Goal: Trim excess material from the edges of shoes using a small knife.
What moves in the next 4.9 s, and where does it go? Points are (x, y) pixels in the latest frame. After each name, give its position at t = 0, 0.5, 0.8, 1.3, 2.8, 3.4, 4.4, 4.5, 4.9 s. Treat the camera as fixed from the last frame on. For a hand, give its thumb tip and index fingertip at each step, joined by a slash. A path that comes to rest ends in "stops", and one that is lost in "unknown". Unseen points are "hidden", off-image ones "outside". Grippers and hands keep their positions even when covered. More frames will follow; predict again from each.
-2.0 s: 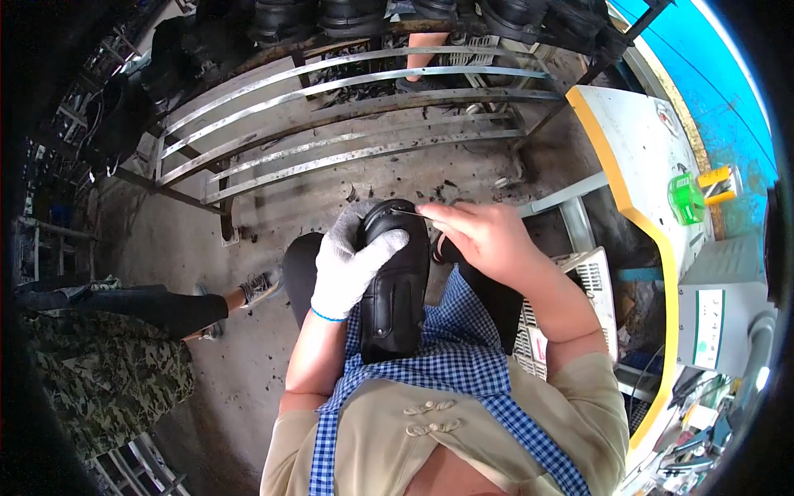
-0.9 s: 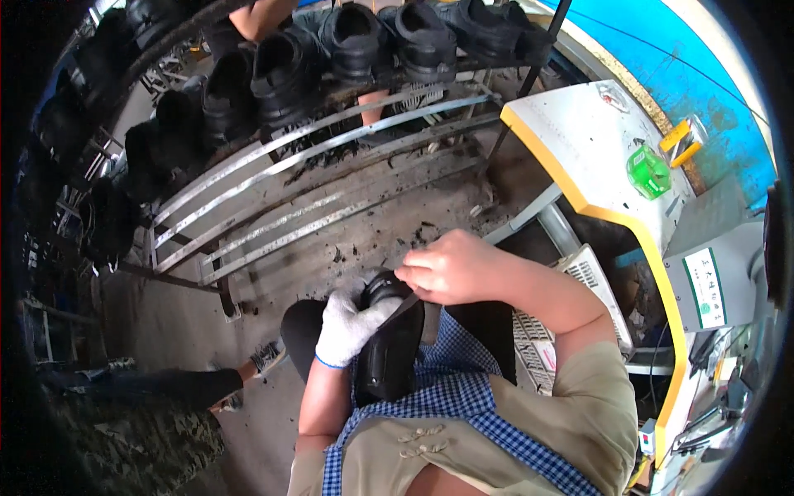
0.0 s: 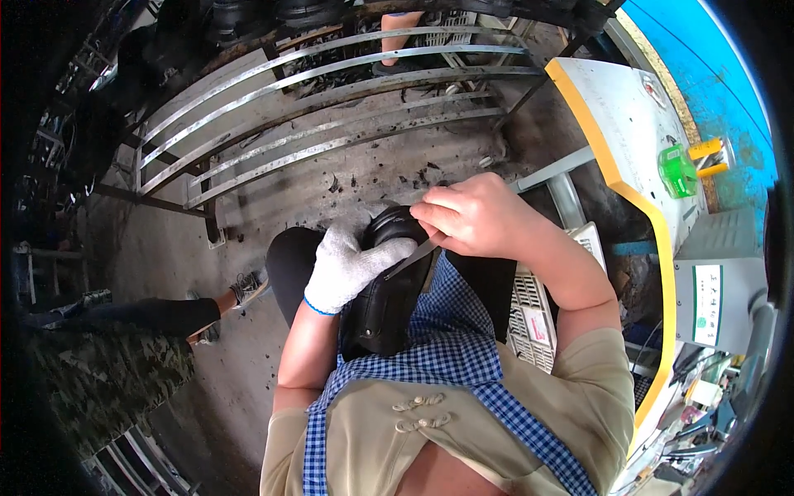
black leather shoe: (387, 288) (389, 288) (389, 288) (385, 285) (378, 286) (369, 285) stops
small trimming knife: (419, 253) (427, 244) (434, 209) (427, 227) (412, 217) (395, 219) (386, 211) (391, 212) (392, 205)
left hand: (407, 245)/(396, 216) (411, 249)/(400, 218) (410, 249)/(402, 214) (412, 243)/(396, 213) (400, 245)/(376, 209) (384, 240)/(359, 211) (371, 234)/(355, 207) stops
right hand: (436, 225)/(425, 213) (433, 219)/(427, 211) (428, 218)/(422, 206) (424, 220)/(415, 207) (462, 227)/(425, 215) (423, 233)/(405, 214) (424, 224)/(400, 203) (429, 224)/(404, 207) (429, 216)/(404, 199)

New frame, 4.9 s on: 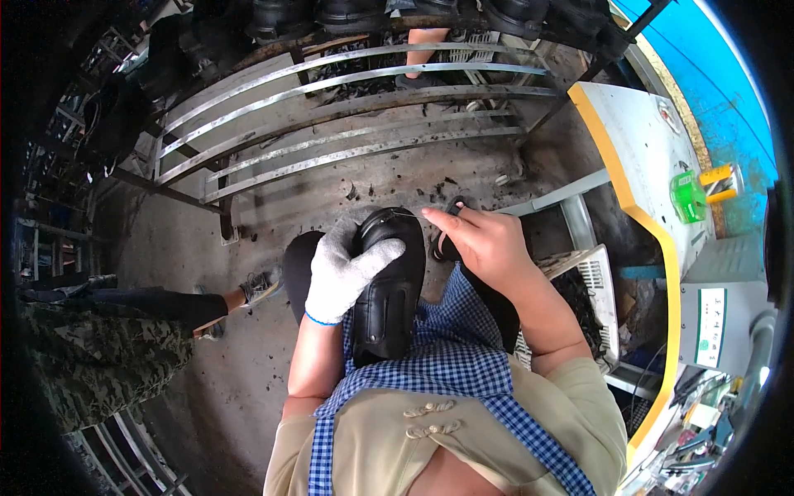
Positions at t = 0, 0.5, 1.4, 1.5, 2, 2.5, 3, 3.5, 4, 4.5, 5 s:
small trimming knife: (417, 216) (423, 224) (416, 221) (422, 229) (420, 220) (414, 218) (549, 223) (713, 224) (714, 207) (720, 215) (623, 185)
right hand: (452, 230)/(430, 212) (458, 235)/(436, 222) (444, 238)/(427, 220) (453, 239)/(435, 223) (456, 236)/(431, 216) (443, 233)/(426, 213) (537, 217)/(541, 191) (692, 204)/(702, 209) (702, 203)/(705, 209) (713, 208)/(715, 209) (602, 179)/(593, 174)

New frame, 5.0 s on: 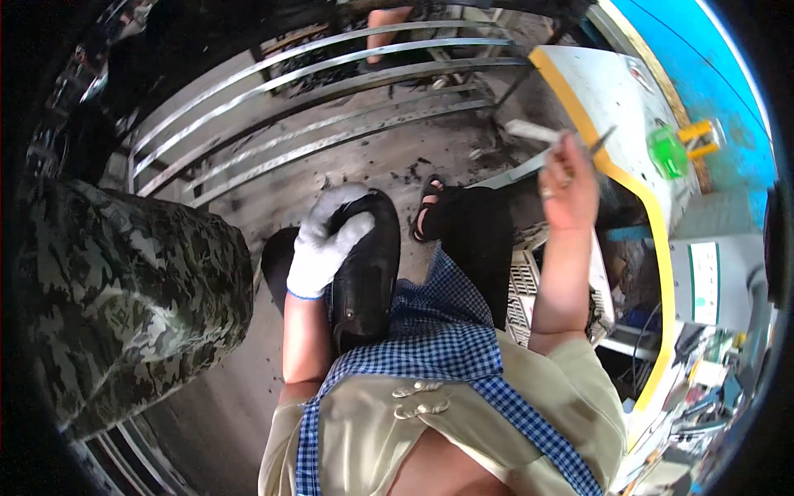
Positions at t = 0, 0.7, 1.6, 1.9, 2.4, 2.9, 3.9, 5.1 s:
small trimming knife: (595, 145) (491, 174) hidden hidden (394, 210) (392, 201) (393, 210) (402, 208)
flat metal file: (536, 131) (405, 187) hidden hidden hidden hidden hidden hidden
left hand: (367, 222)/(360, 199) (364, 226)/(354, 200) (345, 226)/(341, 202) (367, 235)/(357, 205) (368, 239)/(351, 206) (374, 238)/(354, 206) (380, 238)/(359, 205) (382, 242)/(364, 209)
right hand: (572, 141)/(563, 136) (444, 184)/(437, 176) (681, 168)/(695, 167) (469, 206)/(454, 182) (436, 222)/(408, 209) (429, 215)/(400, 196) (433, 217)/(404, 207) (439, 210)/(417, 202)

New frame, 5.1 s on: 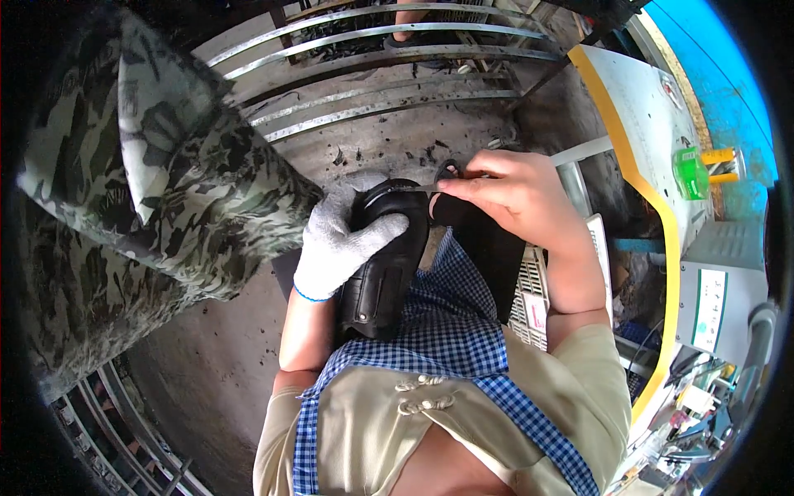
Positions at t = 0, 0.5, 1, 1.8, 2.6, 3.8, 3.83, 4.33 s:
black leather shoe: (382, 264) (388, 263) (396, 267) (392, 268) (382, 261) (414, 191) (410, 194) (380, 156)
small trimming knife: (427, 188) (422, 184) (418, 189) (443, 190) (424, 200) (470, 200) (466, 203) (490, 227)
left hand: (401, 223)/(385, 185) (407, 221)/(388, 182) (414, 228)/(394, 184) (413, 225)/(390, 186) (402, 239)/(381, 171) (359, 191)/(361, 168) (364, 191)/(371, 171) (452, 255)/(456, 215)
right hand: (465, 195)/(444, 185) (461, 194)/(442, 182) (462, 199)/(440, 187) (483, 200)/(464, 191) (461, 209)/(446, 197) (428, 223)/(449, 129) (426, 229)/(440, 134) (438, 238)/(465, 167)

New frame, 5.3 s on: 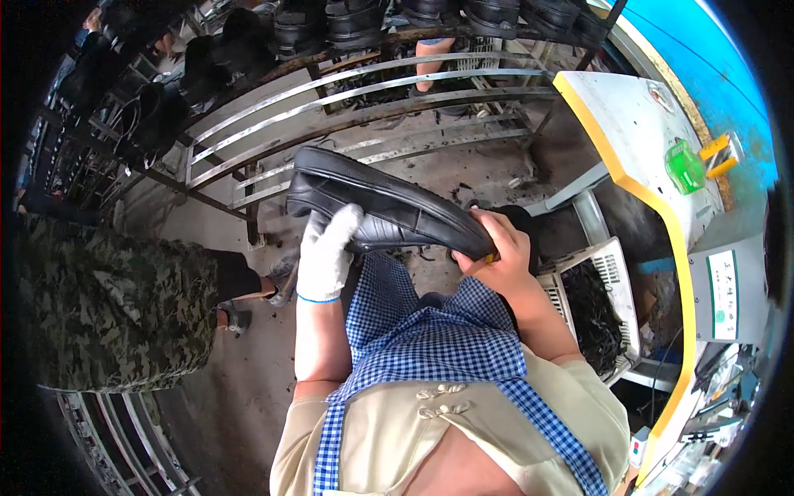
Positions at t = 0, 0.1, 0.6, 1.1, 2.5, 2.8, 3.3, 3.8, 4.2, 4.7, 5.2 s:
black leather shoe: (387, 208) (389, 209) (405, 176) (693, 16) hidden hidden hidden hidden hidden hidden hidden
small trimming knife: (485, 260) (490, 262) (449, 258) hidden hidden hidden (428, 155) (414, 183) (400, 174) (425, 176) (436, 174)
black leather shoe: hidden hidden hidden hidden hidden (476, 121) (388, 167) (363, 147) (356, 153) (374, 141) (380, 145)
left hand: (350, 214)/(345, 191) (360, 229)/(354, 203) (349, 185)/(392, 167) (458, 147)/(499, 83) (360, 177)/(372, 184) (357, 155)/(337, 115) (343, 149)/(372, 145) (386, 161)/(387, 158) (402, 178)/(396, 171) (402, 163)/(401, 164) (399, 162)/(401, 165)
right hand: (454, 252)/(476, 212) (458, 254)/(481, 213) (433, 258)/(451, 214) (640, 44)/(706, 86) unknown

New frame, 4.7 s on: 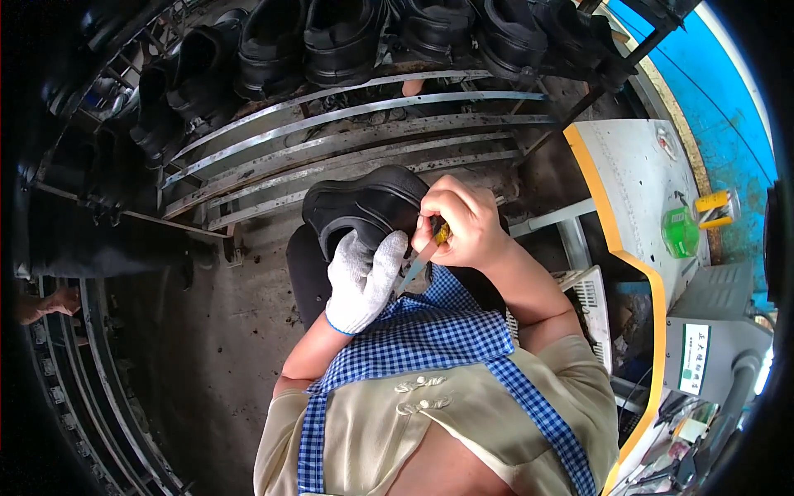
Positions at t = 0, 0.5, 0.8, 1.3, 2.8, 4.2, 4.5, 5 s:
small trimming knife: (423, 257) (436, 260) (443, 263) (405, 257) (390, 220) (386, 185) (405, 200) (405, 198)
black leather shoe: (366, 211) (373, 216) (378, 224) (349, 219) (339, 198) (313, 205) (340, 209) (322, 186)
left hand: (398, 241)/(397, 237) (395, 242)/(396, 239) (397, 249)/(401, 232) (374, 237)/(379, 228) (378, 209)/(373, 193) (385, 206)/(376, 201) (385, 207)/(394, 201) (367, 199)/(351, 177)
right hand: (422, 220)/(429, 212) (425, 223)/(434, 217) (429, 229)/(439, 220) (407, 218)/(388, 204) (404, 204)/(390, 191) (396, 192)/(403, 178) (401, 207)/(416, 196) (382, 200)/(386, 195)

